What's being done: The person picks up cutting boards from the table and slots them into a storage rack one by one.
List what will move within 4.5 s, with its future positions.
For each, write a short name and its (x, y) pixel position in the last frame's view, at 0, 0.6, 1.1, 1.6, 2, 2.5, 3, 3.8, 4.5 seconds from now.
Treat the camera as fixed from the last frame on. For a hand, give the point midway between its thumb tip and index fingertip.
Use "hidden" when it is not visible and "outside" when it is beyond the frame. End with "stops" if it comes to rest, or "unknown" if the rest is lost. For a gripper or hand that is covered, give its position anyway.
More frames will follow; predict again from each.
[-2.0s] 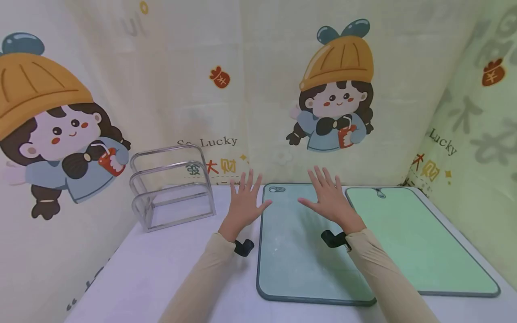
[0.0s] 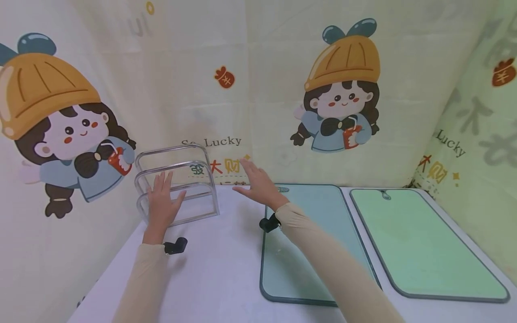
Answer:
metal cutting board rack: (177, 187) (177, 187) (177, 187) (178, 186) (178, 186) (178, 186) (189, 184) (208, 182) (220, 179)
left hand: (175, 182) (150, 182) (136, 185) (135, 186) (136, 187) (138, 187) (150, 185) (171, 180) (184, 176)
right hand: (235, 174) (226, 171) (219, 176) (210, 177) (204, 178) (204, 178) (214, 177) (232, 180) (244, 177)

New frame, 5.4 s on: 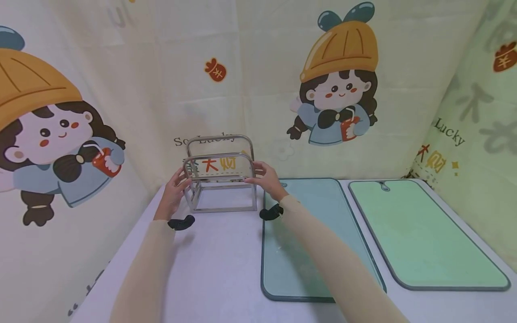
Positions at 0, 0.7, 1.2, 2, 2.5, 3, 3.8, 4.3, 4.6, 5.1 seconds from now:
left hand: (184, 173) (185, 172) (185, 172) (180, 176) (186, 180) (217, 186) (256, 203) (256, 208) (255, 213) (256, 216)
right hand: (247, 172) (247, 170) (247, 170) (253, 171) (260, 178) (275, 186) (312, 191) (345, 193) (358, 198) (366, 206)

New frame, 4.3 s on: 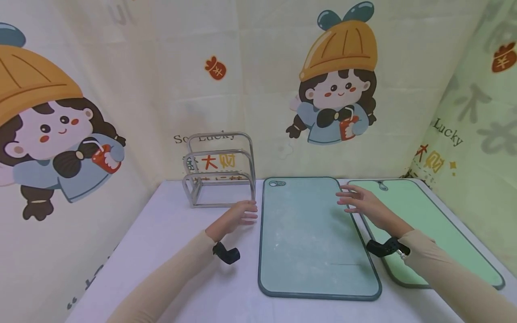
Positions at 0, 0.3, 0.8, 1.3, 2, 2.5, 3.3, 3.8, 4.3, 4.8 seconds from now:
left hand: (255, 206) (254, 210) (255, 214) (259, 216) (262, 217) (264, 220) (265, 217) (262, 215) stops
right hand: (343, 192) (355, 197) (363, 205) (361, 212) (356, 213) (354, 214) (356, 212) (357, 210) (358, 211) (360, 213)

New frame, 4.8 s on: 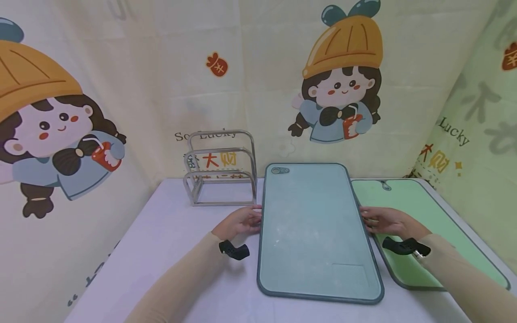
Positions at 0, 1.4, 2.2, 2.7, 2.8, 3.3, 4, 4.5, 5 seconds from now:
blue-gray cutting board: (314, 226) (316, 219) (321, 191) (322, 166) (323, 163) (324, 153) (323, 136) (321, 126) (313, 118)
left hand: (263, 212) (263, 206) (265, 182) (265, 167) (264, 164) (263, 157) (262, 142) (263, 132) (259, 123)
right hand: (363, 213) (366, 207) (378, 183) (380, 165) (380, 161) (382, 155) (380, 141) (377, 131) (369, 122)

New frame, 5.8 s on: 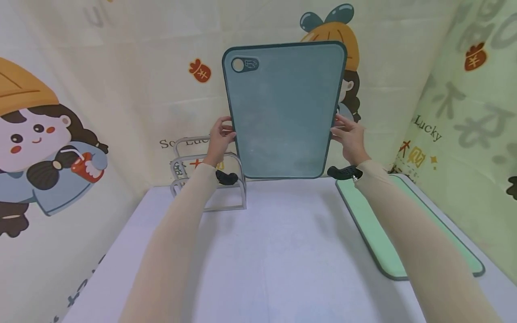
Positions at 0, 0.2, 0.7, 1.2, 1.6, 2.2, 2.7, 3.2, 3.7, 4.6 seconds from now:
blue-gray cutting board: (284, 115) (280, 114) (265, 111) (251, 109) (242, 108) (228, 109) (217, 114) (211, 117) (207, 119) (201, 122)
left hand: (233, 123) (229, 122) (216, 121) (204, 118) (194, 119) (181, 120) (170, 124) (164, 127) (161, 128) (155, 130)
right hand: (334, 118) (329, 118) (315, 118) (302, 114) (294, 111) (280, 113) (269, 118) (263, 121) (260, 123) (252, 125)

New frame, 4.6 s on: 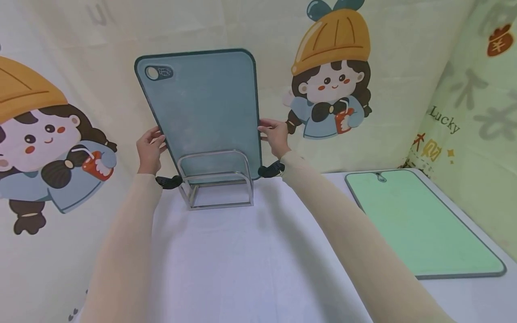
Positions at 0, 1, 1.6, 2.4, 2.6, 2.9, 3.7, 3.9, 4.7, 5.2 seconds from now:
left hand: (160, 128) (157, 132) (157, 131) (150, 127) (148, 127) (145, 131) (164, 142) (187, 151) (264, 174) (296, 181)

